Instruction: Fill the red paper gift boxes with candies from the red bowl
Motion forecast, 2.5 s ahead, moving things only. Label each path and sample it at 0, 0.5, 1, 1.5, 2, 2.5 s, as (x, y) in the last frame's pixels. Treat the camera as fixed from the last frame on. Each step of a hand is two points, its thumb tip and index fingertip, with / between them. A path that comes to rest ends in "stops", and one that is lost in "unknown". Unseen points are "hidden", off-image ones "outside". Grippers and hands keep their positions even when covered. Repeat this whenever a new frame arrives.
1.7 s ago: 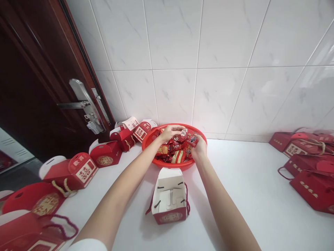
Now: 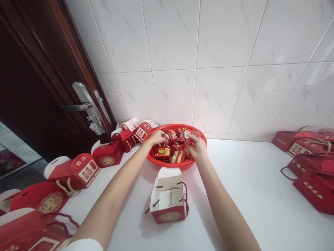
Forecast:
red and white candy packet: (169, 135) (170, 130) (181, 129) (181, 134) (182, 135) (180, 136)
left hand: (167, 142)/(165, 141) (174, 132)/(172, 131) (181, 136)/(181, 136) (180, 139)/(183, 138) (184, 135)/(182, 138) (183, 135)/(182, 135)

